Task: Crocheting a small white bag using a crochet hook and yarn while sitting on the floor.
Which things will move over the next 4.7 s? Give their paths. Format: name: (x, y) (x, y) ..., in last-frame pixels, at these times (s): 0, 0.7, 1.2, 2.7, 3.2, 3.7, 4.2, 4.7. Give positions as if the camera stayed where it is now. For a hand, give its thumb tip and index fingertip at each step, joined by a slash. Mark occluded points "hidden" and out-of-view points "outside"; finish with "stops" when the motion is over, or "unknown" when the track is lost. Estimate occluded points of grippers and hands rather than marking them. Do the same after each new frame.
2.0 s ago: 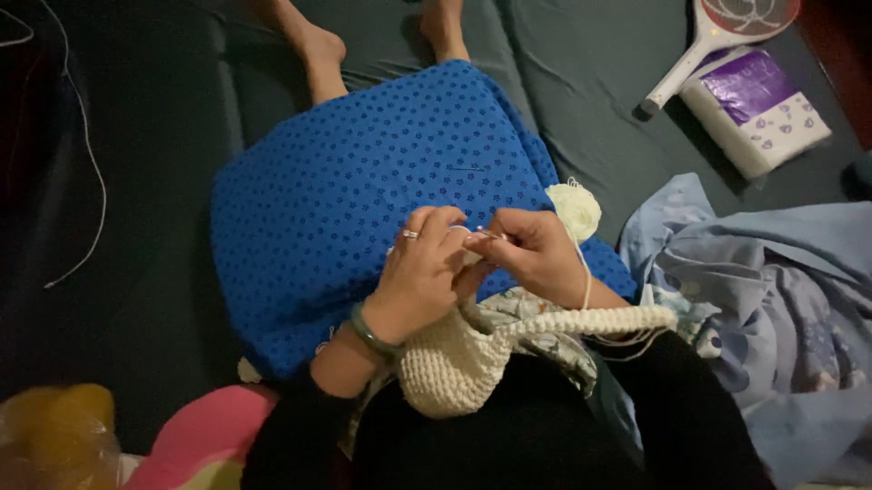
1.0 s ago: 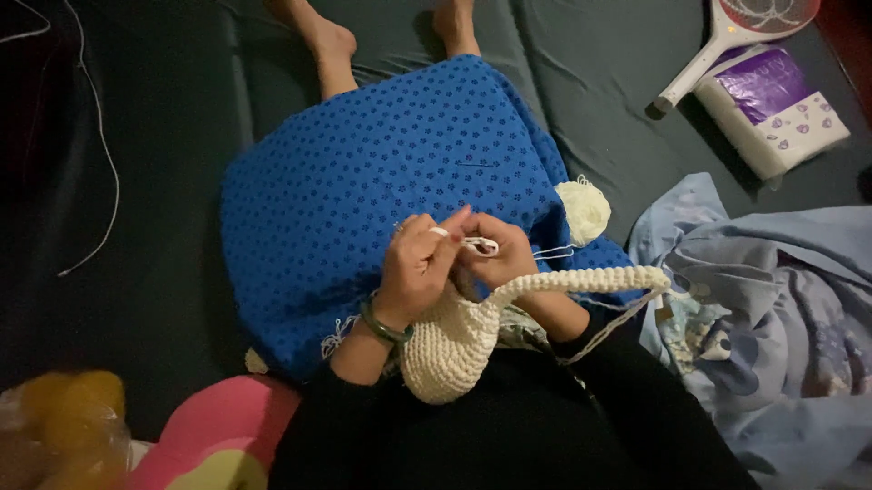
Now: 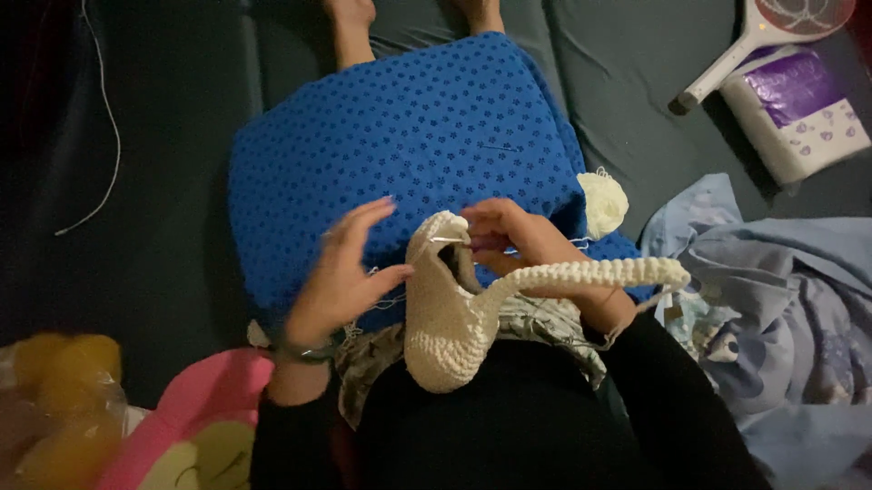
small white crocheted bag: (448, 316) (448, 318) (455, 322) (464, 326) (461, 322) (463, 292) (480, 213) (456, 196)
metal crochet hook with pink handle: (461, 242) (473, 236) (484, 222) (497, 204) (519, 235) (561, 182) (474, 76) (447, 73)
left hand: (407, 269)/(396, 210) (433, 245)/(457, 238) (477, 248)/(479, 214) (492, 243)/(484, 233) (485, 240)/(469, 238) (439, 243)/(453, 228) (428, 185)/(430, 126) (379, 157)/(380, 154)
right hand: (481, 250)/(469, 213) (486, 239)/(469, 221) (501, 236)/(483, 218) (486, 220)/(510, 225) (501, 221)/(536, 252) (570, 228)/(574, 204) (487, 107)/(450, 56) (459, 119)/(447, 103)

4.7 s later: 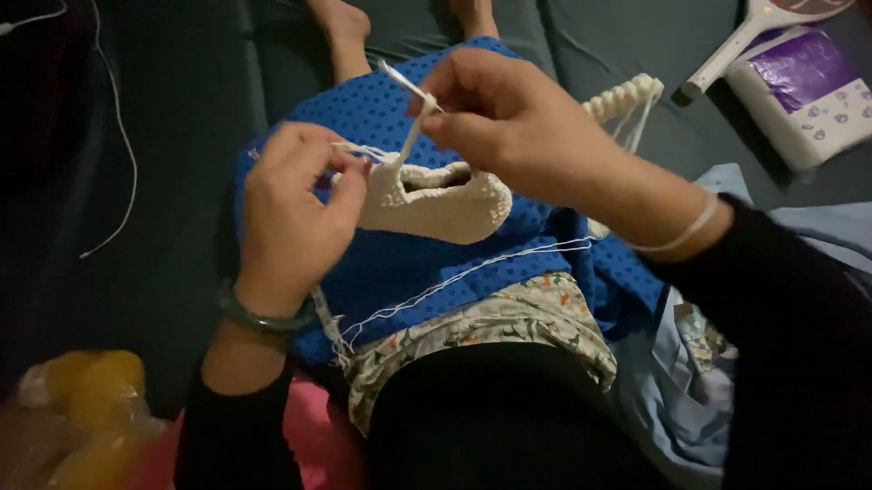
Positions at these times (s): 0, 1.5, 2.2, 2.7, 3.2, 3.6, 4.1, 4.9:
small white crocheted bag: (439, 204) (430, 208) (441, 199) (420, 195) (423, 194) (430, 193) (428, 203) (441, 221)
metal crochet hook with pink handle: (414, 90) (338, 189) (366, 147) (329, 124) (342, 138) (348, 146) (369, 160) hidden
left hand: (363, 173)/(363, 170) (391, 187)/(349, 150) (400, 150)/(389, 114) (367, 138)/(368, 135) (362, 140)/(365, 110) (383, 140)/(375, 123) (382, 174)/(379, 180) (390, 196)/(400, 203)
right hand: (431, 131)/(418, 118) (446, 113)/(420, 80) (388, 133)/(389, 118) (394, 44)/(401, 61) (389, 110)/(406, 115) (374, 127)/(384, 106) (392, 175)/(385, 147) (457, 136)/(450, 163)

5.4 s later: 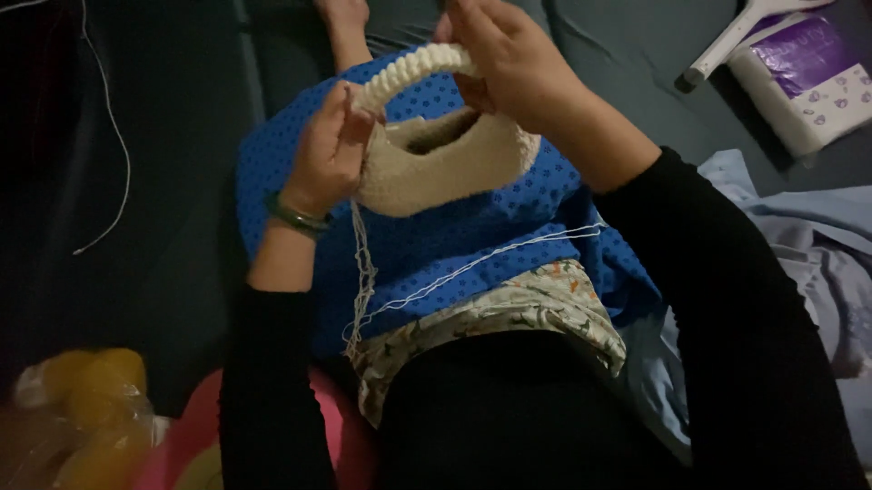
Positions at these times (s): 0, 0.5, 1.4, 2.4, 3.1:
small white crocheted bag: (439, 163) (430, 146) (429, 140) (443, 182) (489, 269)
metal crochet hook with pink handle: hidden hidden (340, 93) (288, 122) (357, 234)
left hand: (370, 113)/(381, 114) (380, 117)/(387, 105) (355, 106)/(371, 100) (321, 141)/(310, 142) (366, 191)/(373, 186)
right hand: (463, 1)/(439, 48) (453, 26)/(422, 43) outside/(447, 9) (495, 134)/(488, 109) (526, 228)/(530, 211)

